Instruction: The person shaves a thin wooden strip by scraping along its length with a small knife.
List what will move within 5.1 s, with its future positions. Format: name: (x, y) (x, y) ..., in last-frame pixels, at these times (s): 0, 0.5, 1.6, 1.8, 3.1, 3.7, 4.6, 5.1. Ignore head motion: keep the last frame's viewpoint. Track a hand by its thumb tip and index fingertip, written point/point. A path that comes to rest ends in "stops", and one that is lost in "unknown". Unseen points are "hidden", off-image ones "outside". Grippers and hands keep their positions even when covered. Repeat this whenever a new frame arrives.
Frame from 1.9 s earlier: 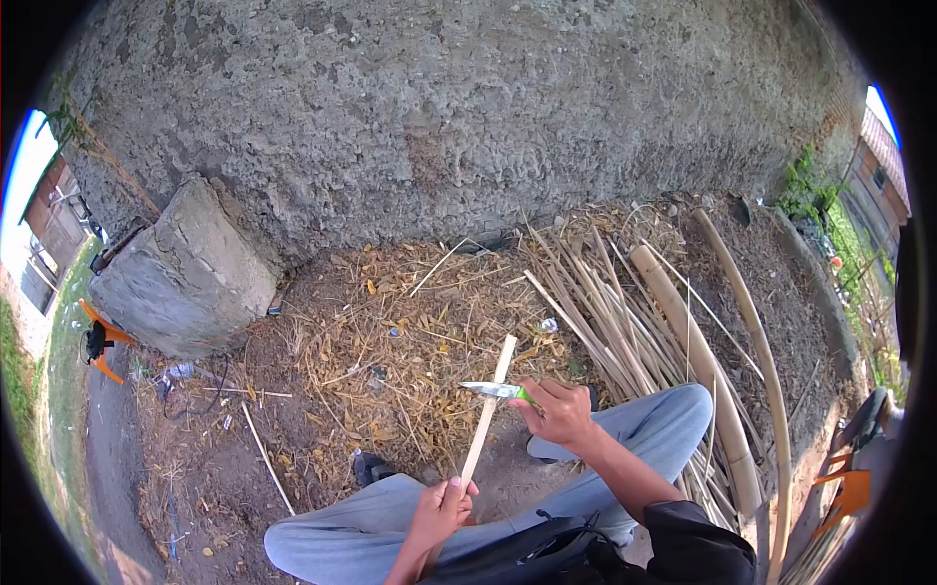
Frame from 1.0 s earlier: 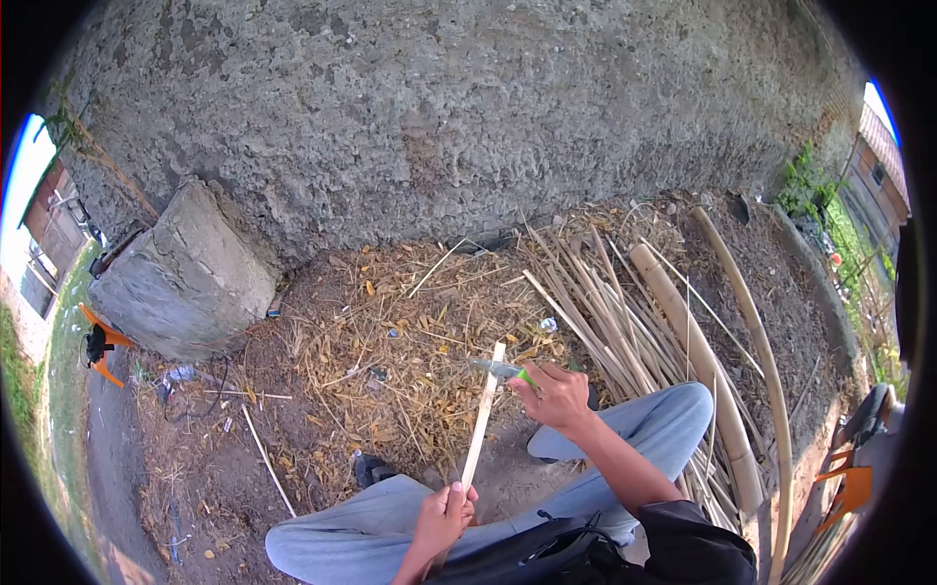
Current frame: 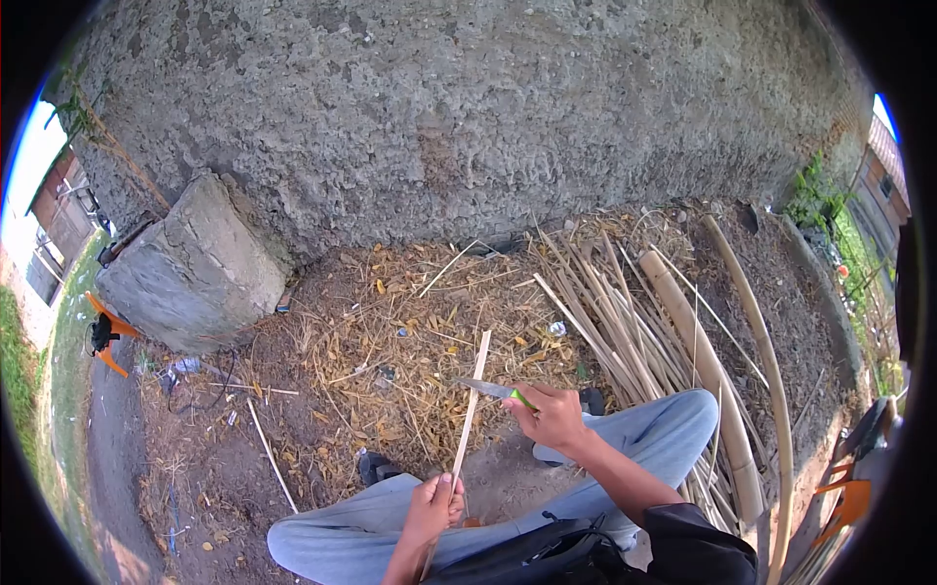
small knife with green handle: (511, 393) (569, 333) (536, 360) (568, 334) (544, 350) (523, 369) (501, 400) (548, 351)
left hand: (448, 475)/(460, 492) (455, 490)/(460, 506) (459, 485)/(459, 494) (446, 483)/(448, 492) (441, 484)/(445, 493) (456, 488)/(458, 495) (446, 488)/(449, 496) (438, 489)/(442, 498)
right hand: (507, 403)/(515, 389) (558, 338)/(570, 338) (528, 365)/(540, 357) (562, 336)/(571, 334) (539, 352)/(544, 350) (516, 376)/(526, 367) (496, 408)/(505, 398) (544, 349)/(549, 350)

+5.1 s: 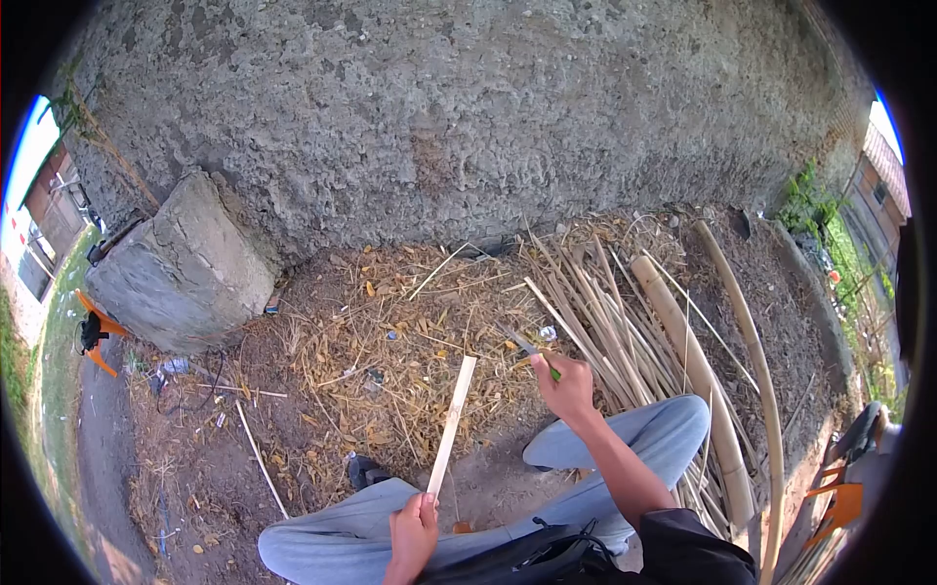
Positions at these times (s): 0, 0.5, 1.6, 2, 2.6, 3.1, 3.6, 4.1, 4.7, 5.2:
thin wooden strip: (448, 436) (463, 440) (466, 465) (456, 459) (462, 449) (467, 452) (459, 457) (468, 461) (462, 461) (470, 459)
small knife with green handle: (540, 358) (492, 413) (517, 402) (528, 399) (502, 412) (497, 417) (519, 404) (513, 411) (544, 378) (505, 415)
left hand: (429, 497)/(433, 505) (437, 489)/(450, 508) (439, 498)/(459, 509) (439, 488)/(455, 494) (444, 482)/(460, 482) (450, 483)/(466, 484) (445, 485)/(463, 503) (452, 488)/(460, 510) (444, 494)/(453, 517) (455, 489)/(460, 512)
right hand: (536, 357)/(541, 357) (488, 422)/(495, 409) (515, 389)/(500, 404) (526, 396)/(528, 385) (498, 417)/(496, 401) (496, 425)/(496, 405) (521, 409)/(523, 394) (505, 422)/(517, 414) (536, 378)/(543, 378) (504, 425)/(515, 413)

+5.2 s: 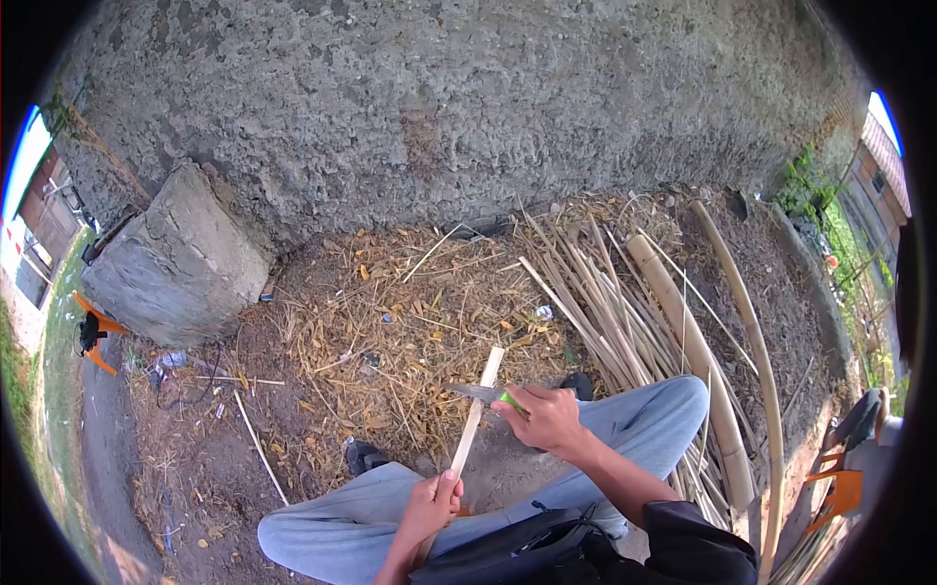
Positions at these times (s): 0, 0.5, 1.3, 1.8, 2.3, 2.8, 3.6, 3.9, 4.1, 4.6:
thin wooden strip: (466, 440) (440, 444) (458, 440) (445, 443) (451, 436) (448, 438) (454, 434) (442, 438) (442, 434) (448, 441)
small knife with green handle: (499, 395) (544, 340) (502, 392) (553, 322) (491, 402) (553, 324) (490, 375) (518, 348) (493, 385) (480, 401)
left hand: (451, 471)/(457, 495) (426, 478)/(439, 501) (443, 473)/(453, 497) (426, 482)/(440, 506) (436, 469)/(448, 493) (433, 481)/(444, 506) (441, 476)/(450, 500) (427, 484)/(438, 508) (428, 478)/(439, 502) (432, 473)/(449, 497)
right hand: (498, 405)/(509, 393) (537, 342)/(547, 347) (497, 401)/(508, 387) (547, 326)/(556, 328) (485, 410)/(495, 394) (549, 326)/(555, 334) (484, 384)/(493, 371) (514, 345)/(521, 344) (488, 392)/(495, 385) (479, 409)/(480, 396)

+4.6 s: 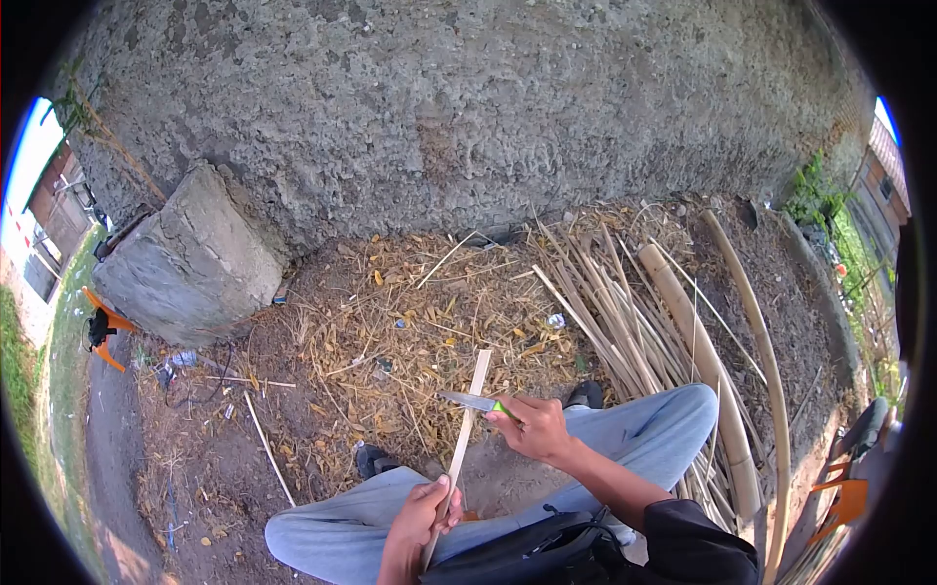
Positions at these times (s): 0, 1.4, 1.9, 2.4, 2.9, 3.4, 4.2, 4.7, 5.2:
thin wooden strip: (461, 445) (469, 447) (467, 432) (473, 437) (461, 451) (468, 452) (464, 448) (468, 455) (482, 448)
small knife with green handle: (495, 405) (519, 384) (512, 394) (512, 395) (530, 370) (508, 400) (529, 394) (498, 417) (520, 400)
left hand: (445, 476)/(460, 501) (446, 471)/(470, 488) (447, 469)/(465, 471) (452, 470)/(474, 476) (444, 476)/(472, 480) (452, 479)/(479, 484) (448, 471)/(473, 473) (465, 466)/(475, 471) (476, 529)/(451, 499)
right hand: (493, 413)/(494, 400) (513, 393)/(519, 383) (506, 403)/(512, 390) (508, 402)/(515, 385) (524, 376)/(528, 366) (504, 408)/(508, 394) (510, 399)/(513, 392) (475, 434)/(476, 436) (495, 415)/(494, 420)

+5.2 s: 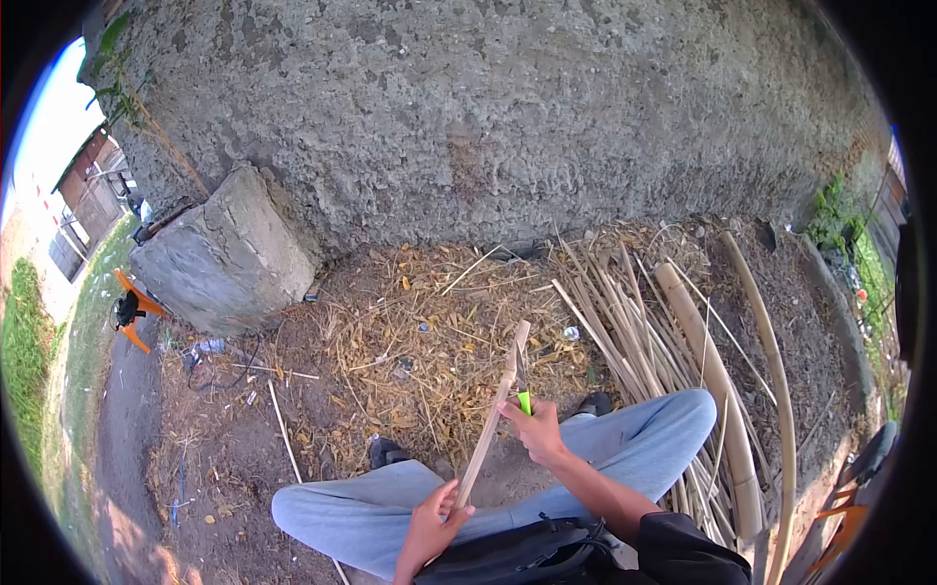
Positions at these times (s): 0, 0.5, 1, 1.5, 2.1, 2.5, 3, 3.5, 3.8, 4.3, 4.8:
thin wooden strip: (486, 434) (491, 425) (478, 442) (438, 433) (406, 180) (530, 231) (509, 258) (491, 298) (475, 337) (486, 351) (487, 356)
small knife with green handle: (524, 392) (532, 384) (539, 378) (561, 395) (532, 386) (519, 372) (508, 428) (477, 465) (453, 477) (466, 465) (481, 468)
left hand: (473, 511)/(453, 481) (460, 503)/(455, 481) (454, 483)/(457, 464) (412, 469)/(418, 447) (442, 402)/(395, 361) (491, 446)/(499, 444) (454, 447)/(482, 456) (447, 479)/(462, 482) (420, 506)/(438, 504) (434, 497)/(455, 495) (443, 496)/(461, 494)
right hand: (500, 404)/(499, 409) (507, 397)/(505, 402) (517, 385)/(515, 396) (537, 393)/(538, 396) (517, 389)/(515, 373) (501, 368)/(509, 367) (498, 438)/(502, 411) (476, 477)/(473, 452) (451, 487)/(453, 467) (463, 479)/(466, 459) (476, 480)/(485, 463)

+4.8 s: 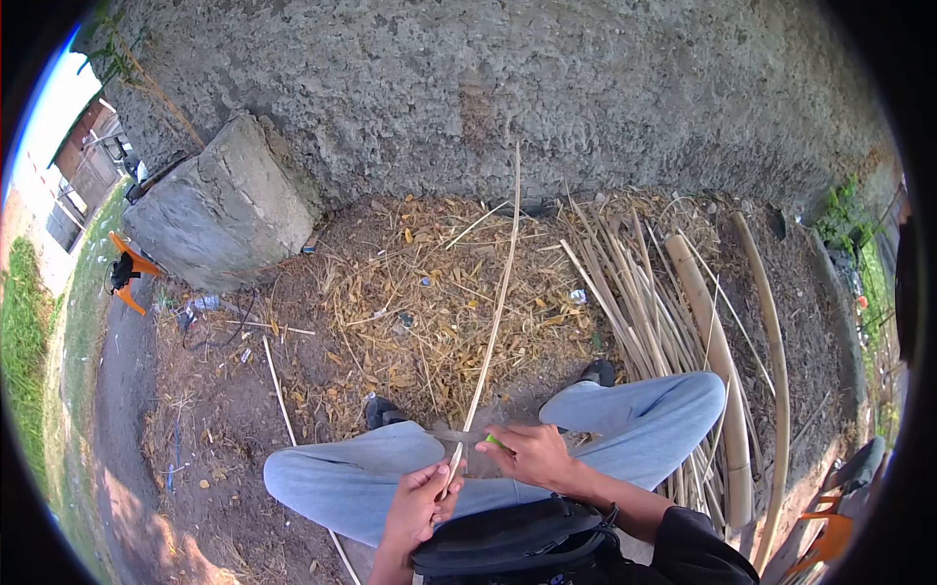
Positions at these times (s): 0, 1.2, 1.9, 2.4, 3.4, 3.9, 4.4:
thin wooden strip: (498, 314) (488, 311) (484, 305) (497, 302) (509, 270) (515, 261) (513, 260)
small knife with green handle: (486, 437) (501, 358) (499, 340) (512, 340) (471, 431) (480, 416) (493, 383)
left hand: (445, 467)/(463, 464) (432, 464)/(449, 462) (425, 463)/(442, 460) (430, 458)/(448, 462) (438, 452)/(452, 454) (440, 450)/(454, 442) (438, 449)/(452, 444)
right hand: (481, 450)/(490, 431) (488, 365)/(501, 362) (490, 344)/(501, 338) (502, 340)/(510, 338) (467, 440)/(469, 419) (475, 427)/(482, 407) (486, 390)/(496, 377)

